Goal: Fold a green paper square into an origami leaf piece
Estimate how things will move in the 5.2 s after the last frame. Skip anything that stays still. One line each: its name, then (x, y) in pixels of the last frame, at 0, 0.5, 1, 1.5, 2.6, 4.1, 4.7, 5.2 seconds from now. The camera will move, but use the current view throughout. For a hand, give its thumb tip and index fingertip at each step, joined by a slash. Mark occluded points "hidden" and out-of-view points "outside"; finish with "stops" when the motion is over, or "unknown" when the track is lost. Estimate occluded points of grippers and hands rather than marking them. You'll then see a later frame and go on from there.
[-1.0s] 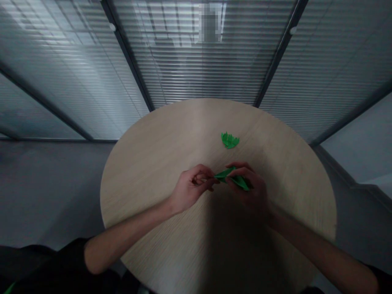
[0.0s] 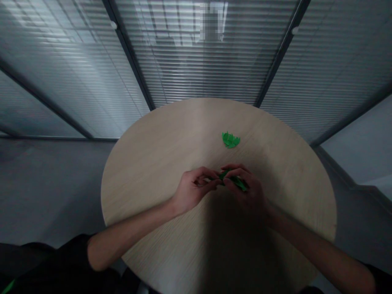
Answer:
right hand: (224, 180)/(225, 180) (225, 178)/(228, 181) (225, 178)/(229, 181) (225, 178)/(229, 182) (229, 176)/(234, 179) (228, 177)/(227, 178) stops

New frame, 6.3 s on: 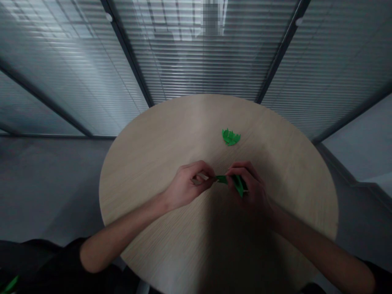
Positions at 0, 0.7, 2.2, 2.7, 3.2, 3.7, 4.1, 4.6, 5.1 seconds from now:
left hand: (215, 180)/(213, 179) (216, 180)/(212, 178) (218, 181)/(215, 181) (220, 183)/(218, 185) (222, 183)/(221, 183) (221, 182)/(220, 184) (221, 182)/(219, 183) (224, 183)/(224, 182) (224, 184)/(224, 184)

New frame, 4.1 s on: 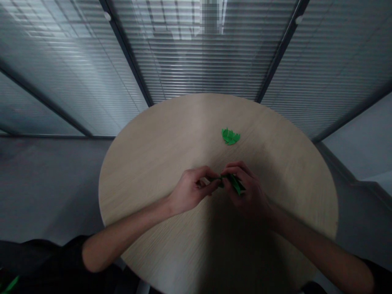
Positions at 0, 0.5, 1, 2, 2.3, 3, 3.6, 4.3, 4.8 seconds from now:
folded green paper: (232, 182) (232, 181) (232, 181) (230, 181) (226, 181) (223, 182) (223, 181) (224, 179) (226, 178)
right hand: (225, 180)/(222, 178) (225, 181)/(224, 172) (226, 182)/(224, 172) (225, 182)/(222, 171) (224, 192)/(221, 170) (226, 179)/(219, 173) (227, 178)/(220, 172) (229, 175)/(221, 171) (231, 174)/(223, 169)

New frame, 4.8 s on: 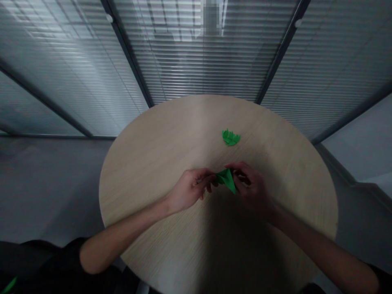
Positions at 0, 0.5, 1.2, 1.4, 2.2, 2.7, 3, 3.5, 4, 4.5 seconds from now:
folded green paper: (227, 178) (226, 177) (217, 173) (215, 173) (207, 180) stops
left hand: (215, 177)/(219, 183) (218, 178)/(220, 169) (212, 178)/(212, 177) (212, 178)/(213, 177) (219, 183)/(218, 180) (217, 184)/(216, 181) (217, 182)/(215, 179) stops
right hand: (231, 174)/(224, 170) (232, 173)/(225, 168) (227, 181)/(225, 170) (225, 180)/(222, 175) (223, 182)/(225, 181) (224, 182)/(226, 183) (223, 184)/(224, 184) (222, 183)/(226, 183) (223, 183)/(226, 184) (222, 183)/(225, 180)

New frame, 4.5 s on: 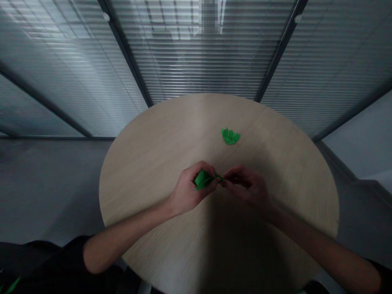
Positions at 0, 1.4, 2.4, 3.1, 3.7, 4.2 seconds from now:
left hand: (219, 181)/(213, 179) (216, 182)/(214, 179) (216, 183)/(214, 180) (218, 184)/(216, 179) (215, 187)/(216, 178) (217, 191)/(217, 174)
right hand: (221, 183)/(225, 180) (221, 182)/(220, 182) stops

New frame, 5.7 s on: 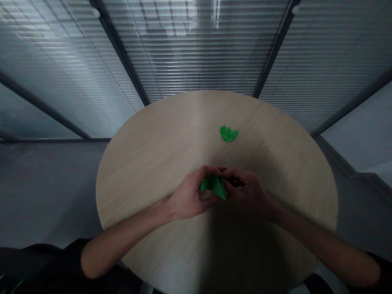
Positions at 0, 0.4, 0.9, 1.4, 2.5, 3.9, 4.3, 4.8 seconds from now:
folded green paper: (214, 185) (213, 184) (215, 183) (215, 176) (217, 180) stops
left hand: (218, 197)/(221, 176) (218, 197)/(221, 177) (217, 195)/(224, 173) (212, 183)/(215, 176) (213, 175)/(214, 173) (216, 180)/(217, 176) (216, 180)/(218, 176) (215, 177)/(214, 181)
right hand: (219, 183)/(218, 186) (218, 183)/(214, 182) (219, 181)/(215, 180) (219, 178)/(217, 180) (222, 181)/(218, 176) (222, 180)/(222, 178) stops

